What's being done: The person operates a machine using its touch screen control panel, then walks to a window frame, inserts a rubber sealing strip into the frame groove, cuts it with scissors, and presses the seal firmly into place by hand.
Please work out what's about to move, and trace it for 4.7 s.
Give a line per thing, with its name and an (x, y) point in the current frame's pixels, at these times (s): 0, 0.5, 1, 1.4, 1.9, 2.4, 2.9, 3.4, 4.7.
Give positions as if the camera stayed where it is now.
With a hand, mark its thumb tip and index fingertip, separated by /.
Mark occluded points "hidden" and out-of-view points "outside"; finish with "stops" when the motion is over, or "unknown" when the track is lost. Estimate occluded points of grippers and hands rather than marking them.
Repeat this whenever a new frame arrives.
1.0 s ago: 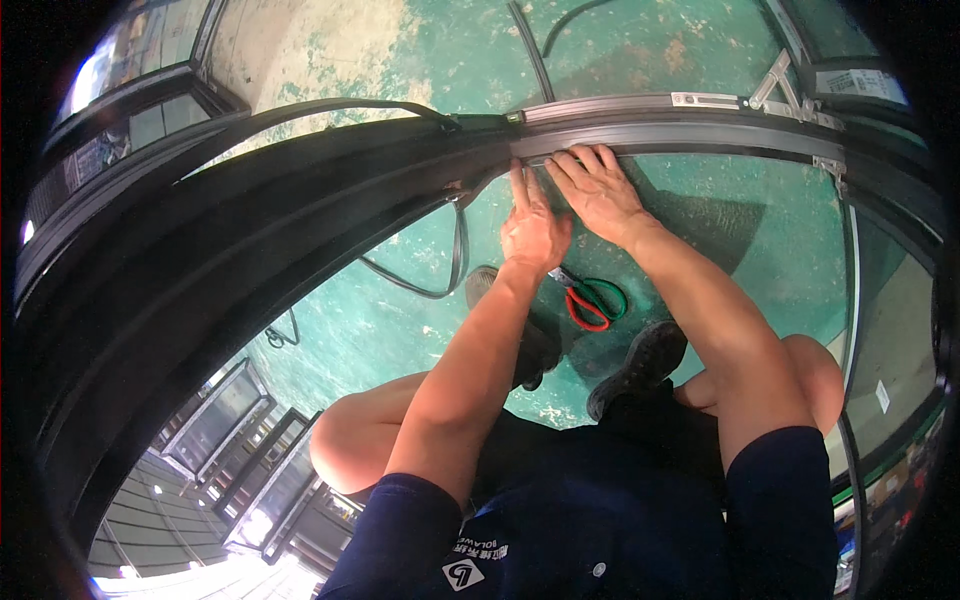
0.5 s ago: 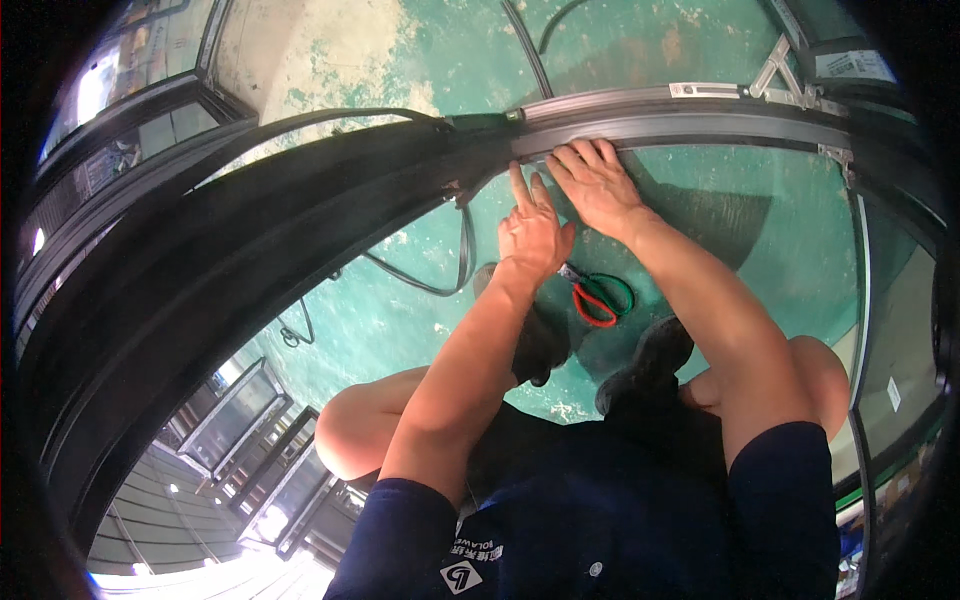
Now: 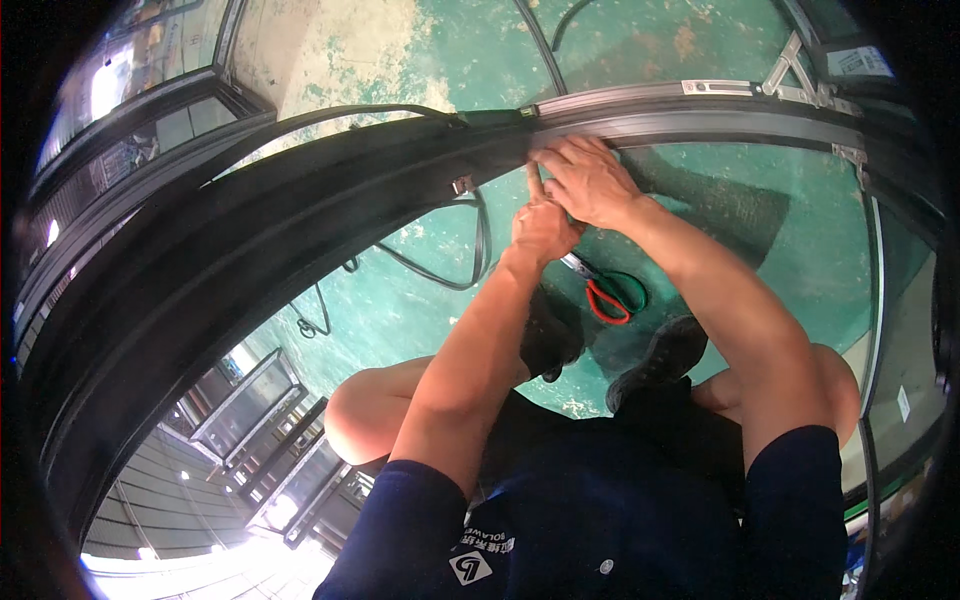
black rubber sealing strip: (468, 285) (472, 285) (448, 281) (445, 281) (444, 281) (439, 280) (436, 282) (433, 279) (432, 273)
left hand: (579, 223)/(558, 184) (574, 221)/(570, 196) (495, 194)/(478, 182) (481, 172)/(482, 168) (489, 183)/(483, 173) (486, 184)/(482, 168) (481, 181)/(484, 172) (485, 168)/(484, 162) (507, 165)/(495, 156)
right hand: (559, 182)/(543, 154) (504, 178)/(505, 161) (501, 171)/(503, 164) (494, 173)/(500, 166) (489, 183)/(487, 174) (497, 173)/(497, 166) (503, 182)/(489, 169) (531, 188)/(519, 148) (519, 232)/(515, 169)

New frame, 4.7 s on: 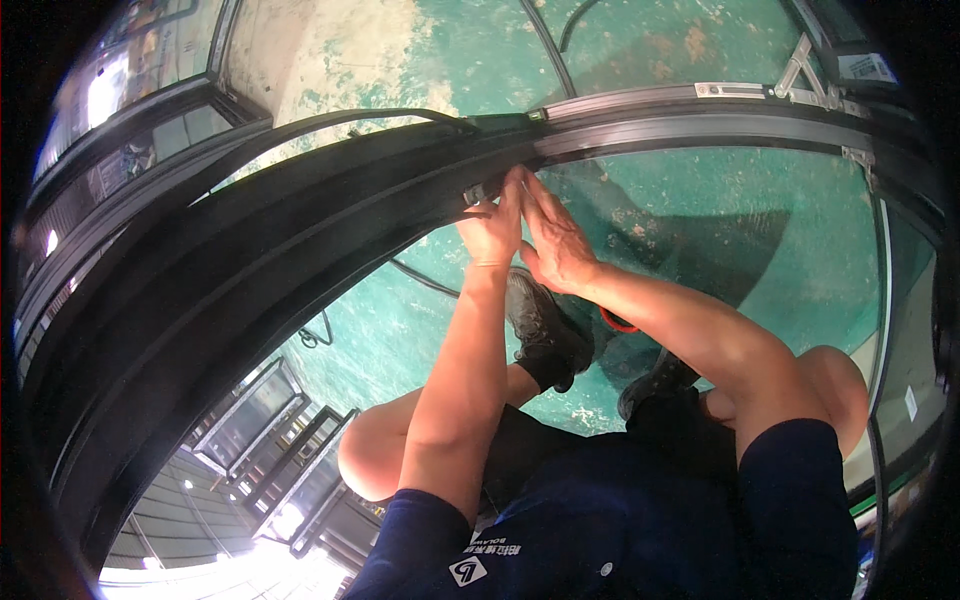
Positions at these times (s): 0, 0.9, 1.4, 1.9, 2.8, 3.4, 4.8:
left hand: (513, 173)/(500, 163) (524, 171)/(516, 161) (513, 178)/(507, 167) (509, 175)/(505, 168) (517, 172)/(505, 160) (517, 172)/(507, 156) (486, 180)/(486, 171)
right hand: (526, 242)/(521, 177) (517, 226)/(528, 163) (519, 226)/(515, 174) (521, 232)/(521, 171) (518, 219)/(535, 160) (511, 232)/(528, 164) (519, 230)/(521, 169)

